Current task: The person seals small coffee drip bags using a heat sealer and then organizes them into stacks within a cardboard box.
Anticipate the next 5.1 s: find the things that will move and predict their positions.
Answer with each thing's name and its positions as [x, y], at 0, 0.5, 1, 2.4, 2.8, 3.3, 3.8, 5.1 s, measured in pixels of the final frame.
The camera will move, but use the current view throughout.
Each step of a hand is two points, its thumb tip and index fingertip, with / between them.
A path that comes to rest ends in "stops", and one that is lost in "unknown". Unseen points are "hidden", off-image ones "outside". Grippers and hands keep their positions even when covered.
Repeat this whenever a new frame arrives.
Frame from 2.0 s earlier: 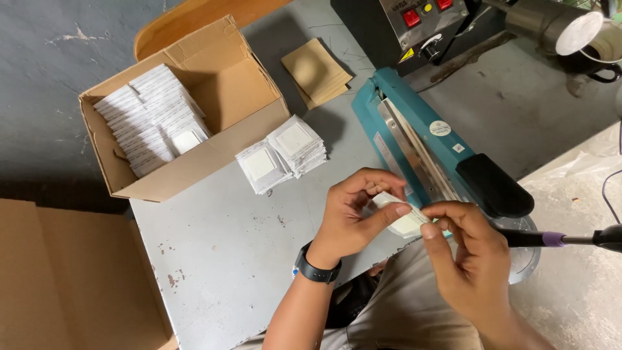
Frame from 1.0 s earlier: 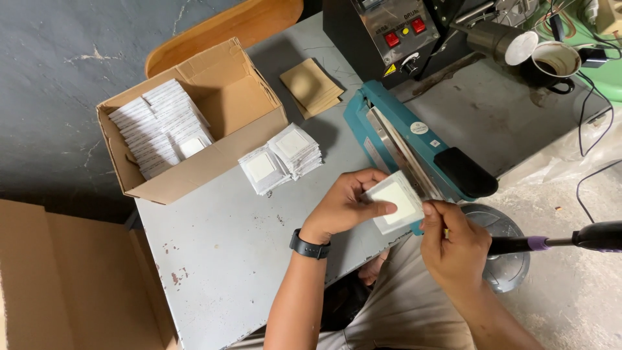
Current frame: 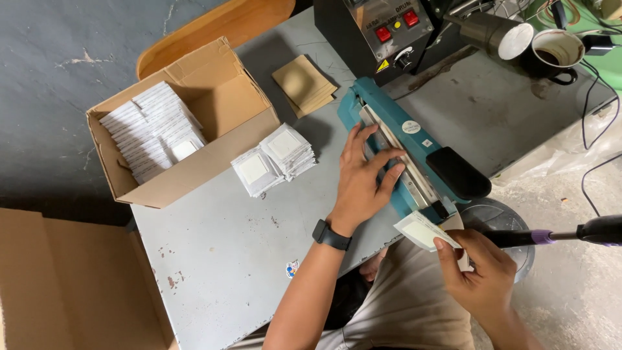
left hand: [400, 166]/[403, 155] [401, 166]/[403, 157] [397, 164]/[395, 146] [400, 163]/[395, 142] [399, 163]/[394, 140] [400, 163]/[397, 143] [399, 163]/[404, 154] [399, 166]/[398, 141]

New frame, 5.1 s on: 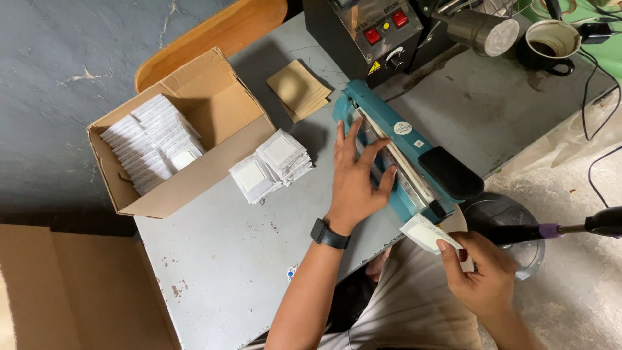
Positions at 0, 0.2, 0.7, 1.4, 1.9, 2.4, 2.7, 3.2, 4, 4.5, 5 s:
left hand: [392, 167]/[389, 142] [385, 159]/[384, 156] [362, 155]/[389, 142] [363, 163]/[390, 146] [362, 168]/[388, 143] [363, 163]/[385, 142] [365, 163]/[385, 142] [376, 167]/[398, 158] [388, 186]/[415, 185] [390, 187]/[416, 185] [393, 191]/[421, 187]

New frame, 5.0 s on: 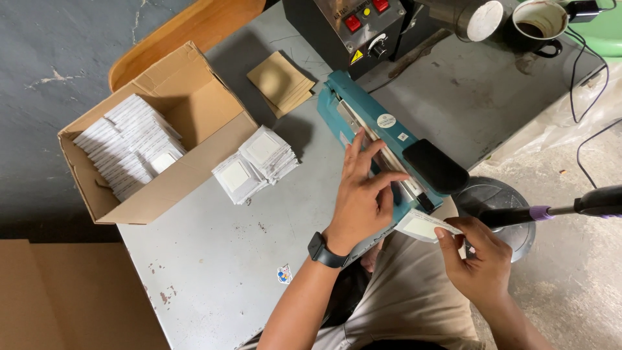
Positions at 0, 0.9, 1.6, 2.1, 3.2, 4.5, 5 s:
left hand: [381, 186]/[409, 181] [389, 183]/[405, 174] [389, 182]/[405, 174] [387, 182]/[404, 175] [384, 187]/[410, 181] [373, 164]/[383, 147] [374, 174]/[398, 169]
right hand: [441, 231]/[444, 228] [440, 230]/[445, 226] [439, 231]/[444, 225] [438, 229]/[440, 225] [435, 224]/[439, 215] stops

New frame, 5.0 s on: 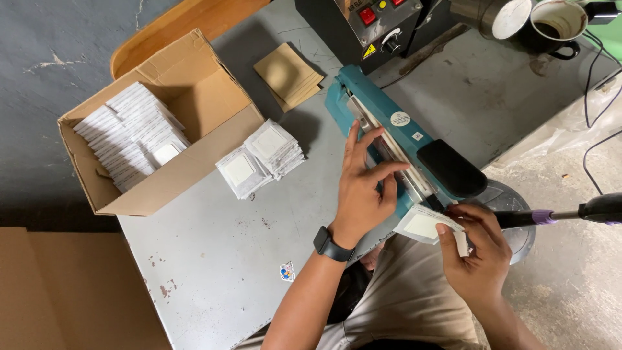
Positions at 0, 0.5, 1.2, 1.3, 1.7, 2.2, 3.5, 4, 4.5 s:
left hand: [384, 173]/[409, 169] [387, 173]/[406, 159] [390, 179]/[416, 173] [391, 180]/[418, 182] [369, 147]/[367, 149] [388, 144]/[384, 131] [388, 184]/[413, 184] [377, 189]/[393, 206] [352, 131]/[358, 112]

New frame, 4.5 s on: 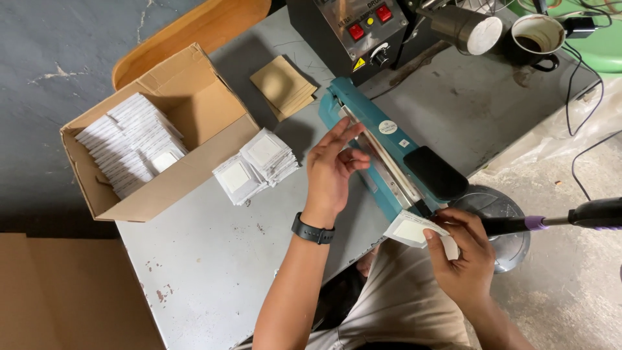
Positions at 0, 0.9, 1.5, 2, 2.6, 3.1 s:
white coffee drip bag: [414, 230] [414, 229] [415, 229] [415, 229] [416, 231] [469, 234]
left hand: [342, 139]/[349, 120] [364, 161]/[376, 143] [381, 166]/[409, 176] [375, 163]/[401, 165] [384, 168]/[410, 173] [388, 170]/[405, 166]
right hand: [430, 231]/[434, 221] [431, 230]/[435, 219] [430, 230]/[435, 219] [430, 232]/[435, 221] [430, 231]/[435, 222] [486, 227]/[486, 220]

